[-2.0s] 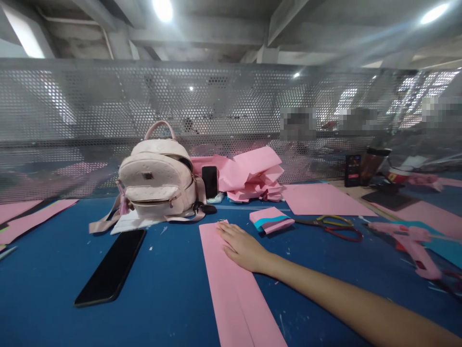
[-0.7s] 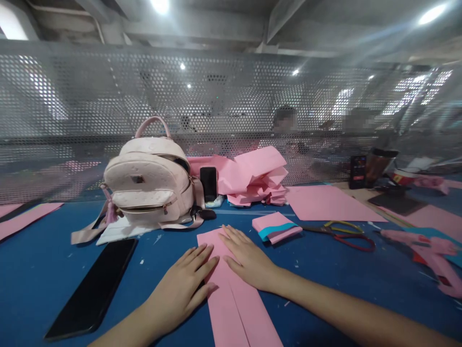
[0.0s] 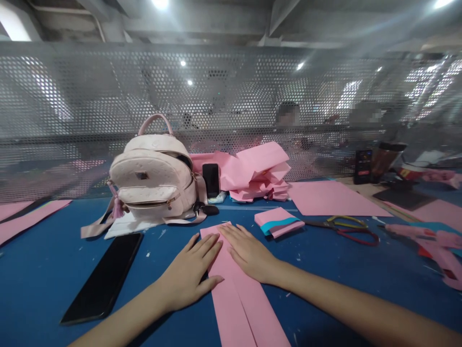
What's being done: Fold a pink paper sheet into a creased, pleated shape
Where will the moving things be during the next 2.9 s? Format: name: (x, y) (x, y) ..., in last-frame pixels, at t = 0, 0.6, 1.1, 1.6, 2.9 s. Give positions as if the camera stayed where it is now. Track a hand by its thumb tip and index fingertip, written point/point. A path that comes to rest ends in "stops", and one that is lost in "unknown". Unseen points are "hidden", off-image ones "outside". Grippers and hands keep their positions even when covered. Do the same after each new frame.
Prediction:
pink paper sheet with creases: (240, 292) (238, 291) (226, 290) (225, 287) (230, 296)
left hand: (223, 280)/(227, 242) (216, 258)/(221, 237) (210, 259)/(223, 242) (208, 259)/(223, 242) (218, 321)/(246, 286)

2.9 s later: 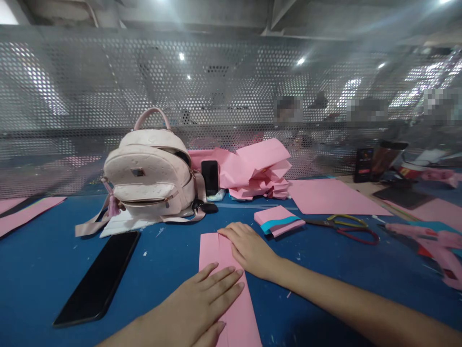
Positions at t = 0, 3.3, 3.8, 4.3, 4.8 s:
pink paper sheet with creases: (230, 297) (230, 314) (230, 318) (228, 311) (226, 306)
left hand: (218, 323)/(247, 287) outside/(244, 336) outside/(232, 297) (205, 333)/(219, 284) (205, 331)/(220, 283)

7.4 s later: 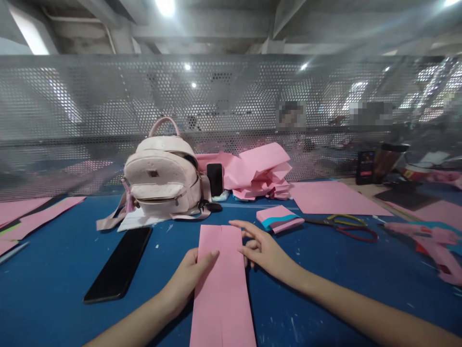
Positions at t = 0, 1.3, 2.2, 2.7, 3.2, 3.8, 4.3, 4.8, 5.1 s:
pink paper sheet with creases: (222, 287) (216, 295) (227, 309) (230, 286) (248, 306) (243, 303) (241, 299) (240, 296) (236, 292)
left hand: (223, 249)/(229, 257) (221, 246)/(226, 254) (240, 276)/(222, 288) (211, 302)/(196, 308) (182, 316)/(177, 309) (173, 292)/(182, 249) (248, 343)/(266, 318) (248, 329)/(264, 309) (255, 320)/(259, 290)
right hand: (240, 248)/(231, 224) (237, 252)/(223, 235) (233, 258)/(241, 264) (275, 227)/(285, 236) (313, 278)/(333, 287) (305, 292)/(327, 303) (302, 291)/(324, 300) (294, 267)/(295, 264) (246, 316)/(221, 275)

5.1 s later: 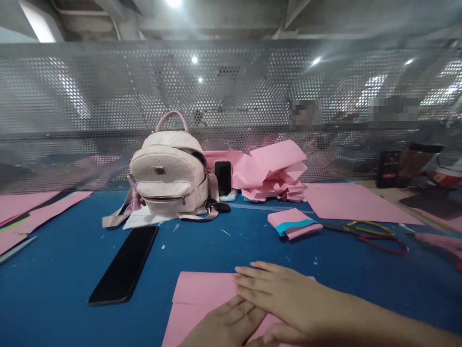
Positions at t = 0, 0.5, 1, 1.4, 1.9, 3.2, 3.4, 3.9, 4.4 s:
pink paper sheet with creases: (250, 308) (252, 309) (255, 318) (255, 319) (255, 316) outside outside (250, 346) outside
left hand: (274, 344)/(276, 307) (264, 346)/(281, 323) outside/(281, 335) outside/(283, 336) outside/(284, 336) (234, 290)/(223, 310) (242, 315)/(214, 332) (237, 307)/(200, 313) (225, 299)/(200, 314)
right hand: (266, 342)/(233, 288) (203, 298)/(184, 274) (181, 299)/(175, 273) (239, 298)/(225, 282) (338, 314)/(309, 285) (323, 300)/(296, 292) outside outside outside

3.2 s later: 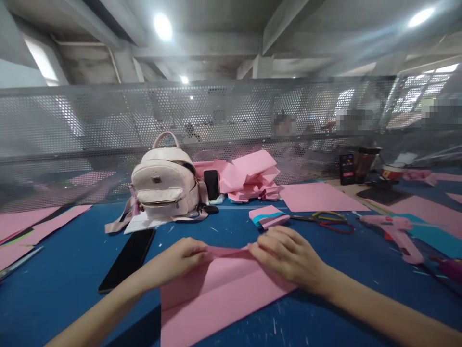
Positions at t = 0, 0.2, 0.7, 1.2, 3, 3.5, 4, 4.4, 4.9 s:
pink paper sheet with creases: (220, 289) (227, 291) (221, 282) (215, 288) (230, 290) (232, 282) (232, 285) (230, 286) (225, 274)
left hand: (213, 253)/(207, 270) (216, 262)/(199, 278) (212, 256)/(190, 266) (205, 252)/(190, 268) (189, 325)/(205, 324) (197, 287)/(192, 249) (211, 304)/(234, 294) (241, 326)/(252, 308) (232, 305)/(238, 288)
right hand: (266, 248)/(251, 248) (266, 271)/(252, 275) (237, 302)/(249, 294) (238, 329)/(252, 307) (284, 303)/(275, 310) (268, 268)/(282, 287) (266, 275)/(282, 289) (261, 264)/(246, 240) (242, 293)/(225, 276)

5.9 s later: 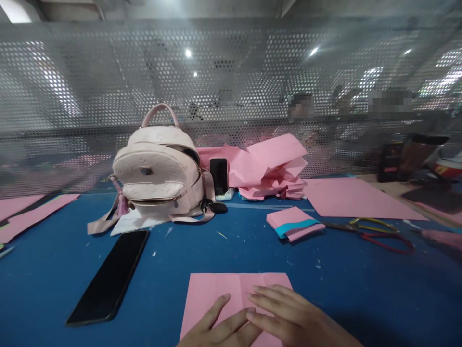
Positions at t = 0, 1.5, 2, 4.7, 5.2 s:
left hand: outside/(259, 328) outside/(260, 332) outside/(265, 341) outside/(253, 307) (247, 328)/(257, 296)
right hand: outside/(244, 316) (272, 346)/(246, 307) (272, 344)/(247, 312) unknown

